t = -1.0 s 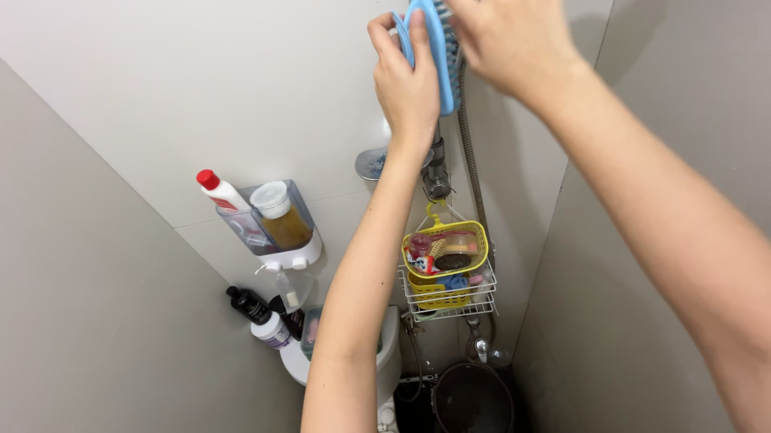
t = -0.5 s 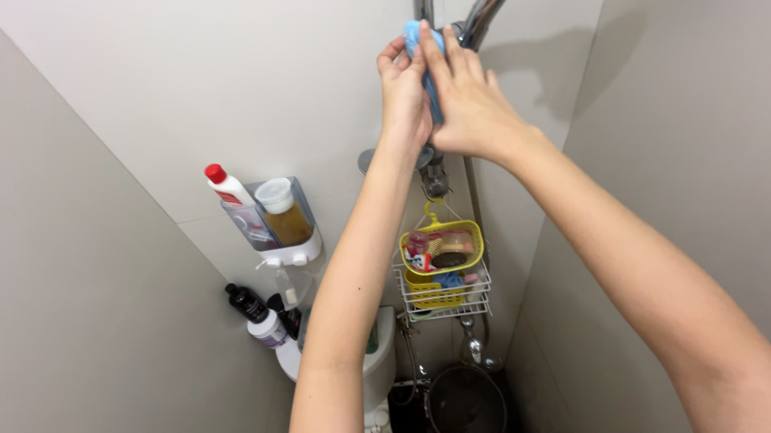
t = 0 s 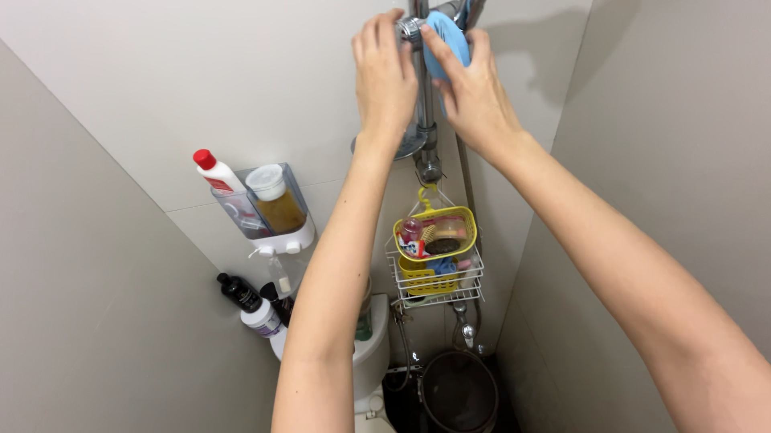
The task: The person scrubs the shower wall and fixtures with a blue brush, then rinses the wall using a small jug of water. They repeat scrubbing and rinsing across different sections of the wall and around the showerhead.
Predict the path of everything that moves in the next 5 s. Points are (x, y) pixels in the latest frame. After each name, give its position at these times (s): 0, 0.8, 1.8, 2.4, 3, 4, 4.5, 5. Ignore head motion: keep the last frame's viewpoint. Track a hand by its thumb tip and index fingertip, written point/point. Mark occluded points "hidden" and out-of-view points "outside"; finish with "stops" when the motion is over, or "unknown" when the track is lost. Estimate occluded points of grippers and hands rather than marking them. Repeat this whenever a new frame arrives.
blue scrub brush: (447, 46) (440, 44) (466, 58) (474, 69) (471, 73) (464, 55) (450, 41) (451, 55)
left hand: (406, 45)/(398, 15) (416, 55)/(411, 17) (424, 47)/(411, 24) (425, 46)/(411, 23) (426, 44)/(414, 25) (426, 43)/(413, 27) (424, 44)/(411, 21) (422, 49)/(407, 30)
right hand: (443, 82)/(428, 24) (454, 62)/(439, 5) (456, 86)/(441, 42) (465, 100)/(446, 65) (464, 97)/(444, 60) (457, 89)/(442, 45) (458, 66)/(438, 22) (461, 76)/(438, 32)

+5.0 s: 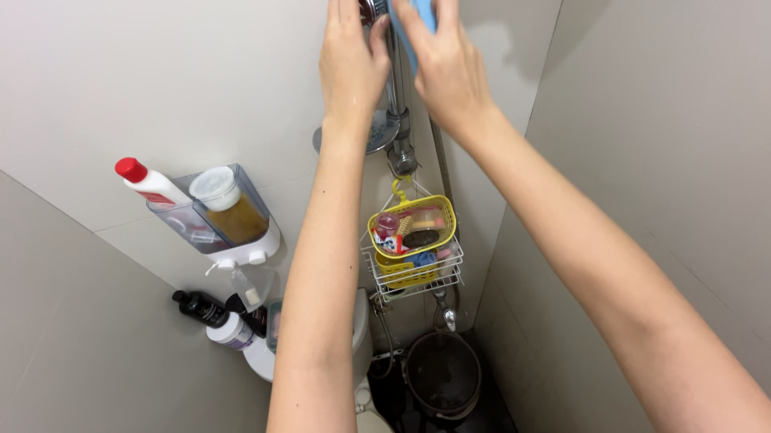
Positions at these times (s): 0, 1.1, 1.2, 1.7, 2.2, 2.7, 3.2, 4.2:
blue scrub brush: (416, 24) (417, 27) (417, 10) (421, 36) (420, 55) (418, 95) (422, 155) (395, 234)
left hand: (381, 18)/outside (383, 10)/outside (382, 10)/outside (383, 10)/outside (387, 47)/(371, 16) (406, 118)/(396, 80) (417, 160)/(400, 126) (389, 233)/(372, 212)
right hand: (428, 49)/outside (422, 58)/(403, 0) (424, 36)/outside (434, 54)/(414, 5) (434, 71)/(412, 27) (428, 105)/(416, 75) (427, 151)/(427, 121) (453, 225)/(458, 198)

